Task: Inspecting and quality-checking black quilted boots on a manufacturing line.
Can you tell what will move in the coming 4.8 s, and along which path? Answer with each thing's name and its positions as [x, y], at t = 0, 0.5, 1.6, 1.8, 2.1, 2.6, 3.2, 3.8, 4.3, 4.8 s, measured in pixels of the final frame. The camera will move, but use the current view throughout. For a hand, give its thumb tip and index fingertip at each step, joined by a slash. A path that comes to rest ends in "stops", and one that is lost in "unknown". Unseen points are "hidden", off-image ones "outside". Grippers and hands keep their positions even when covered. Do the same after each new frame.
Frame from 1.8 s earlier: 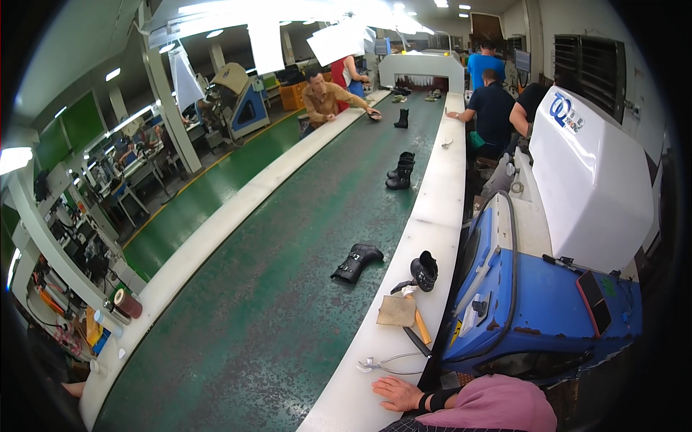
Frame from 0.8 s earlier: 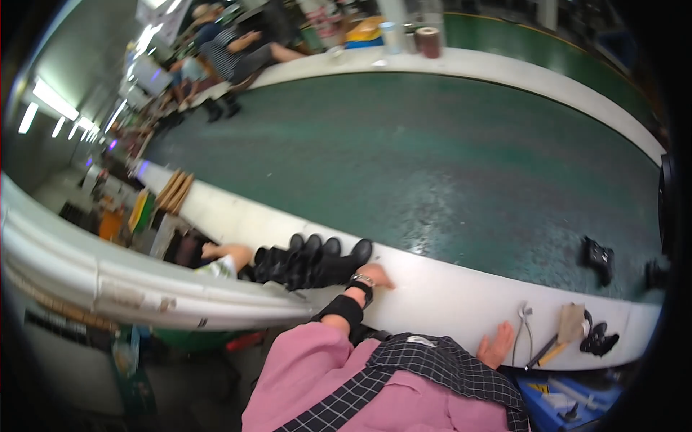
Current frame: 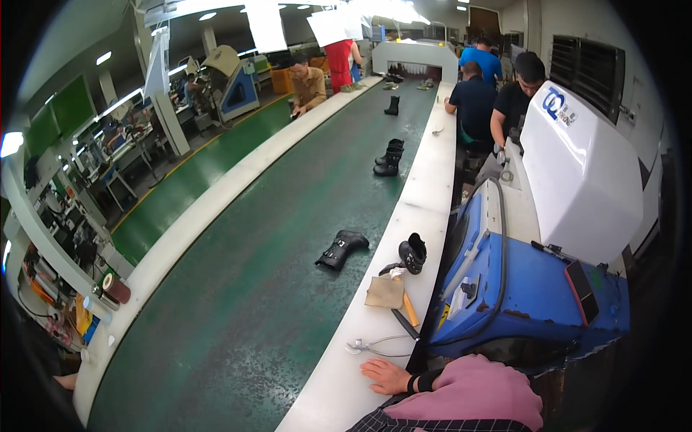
left hand: [203, 427]/[193, 428] [204, 415]/[190, 415] outside outside outside outside outside outside outside outside
right hand: [372, 387]/[364, 372] [372, 387]/[364, 372] [379, 382]/[369, 367] [378, 378]/[367, 365] [377, 378]/[366, 366] [380, 376]/[369, 362] [385, 372]/[372, 359] [383, 372]/[372, 359] [364, 368]/[354, 359] outside/[250, 423]

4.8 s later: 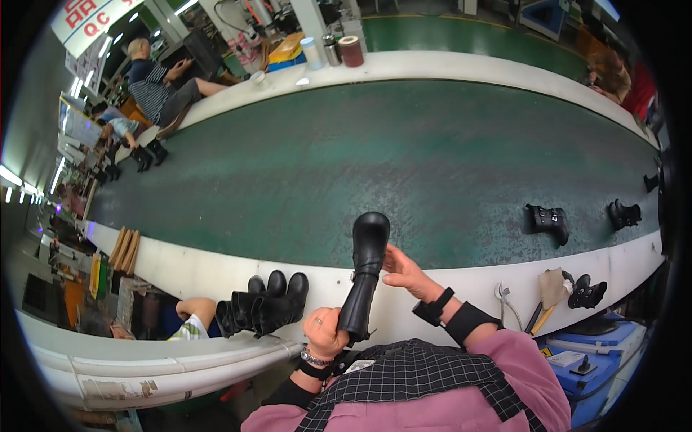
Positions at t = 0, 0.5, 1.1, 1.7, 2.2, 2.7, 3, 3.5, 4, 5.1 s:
black quilted boot: [364, 272] [386, 257] [386, 249] [371, 258] [371, 266] [350, 212] [347, 216] stops
black quilted boot: [281, 306] [281, 306] [281, 306] [281, 306] [281, 306] [288, 302] [291, 302] [299, 300] [364, 294] [375, 304]
left hand: [341, 323]/[341, 311] [371, 262]/[366, 259] [393, 251]/[394, 243] [377, 258]/[378, 257] [383, 271]/[382, 262] [262, 316]/[256, 310] [275, 318]/[267, 317] [296, 309]/[294, 310] [380, 344]/[373, 346] [367, 297]/[375, 269]
right hand: [384, 275]/[378, 247] [409, 244]/[384, 254] [407, 256]/[385, 272] [414, 255]/[404, 264] [355, 257]/[365, 232] [359, 223]/[364, 216] [360, 238]/[355, 220] [351, 285]/[361, 266] [351, 275]/[366, 255] [363, 275]/[383, 257]

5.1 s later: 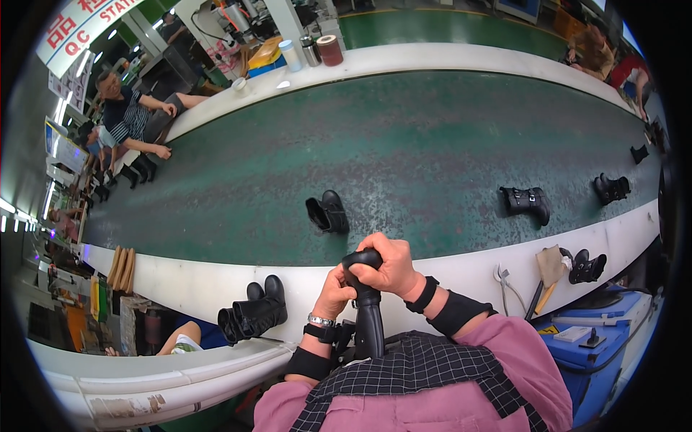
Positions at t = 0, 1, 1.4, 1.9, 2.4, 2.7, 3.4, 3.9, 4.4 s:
black quilted boot: [367, 297] [371, 303] [394, 308] [415, 312] [509, 333] [548, 368] outside outside outside
left hand: [356, 290]/[363, 263] [374, 299]/[380, 266] [400, 301]/[414, 270] [423, 306]/[434, 272] [529, 341]/[537, 291] [566, 366]/[581, 329] [561, 354]/[558, 354] [567, 371]/[566, 366] [566, 370]/[565, 367]
right hand: [349, 269]/[367, 250] [390, 247]/[386, 249] [431, 284]/[427, 259] [413, 320]/[442, 264] [516, 358]/[523, 296] [551, 396]/[583, 341] outside outside outside

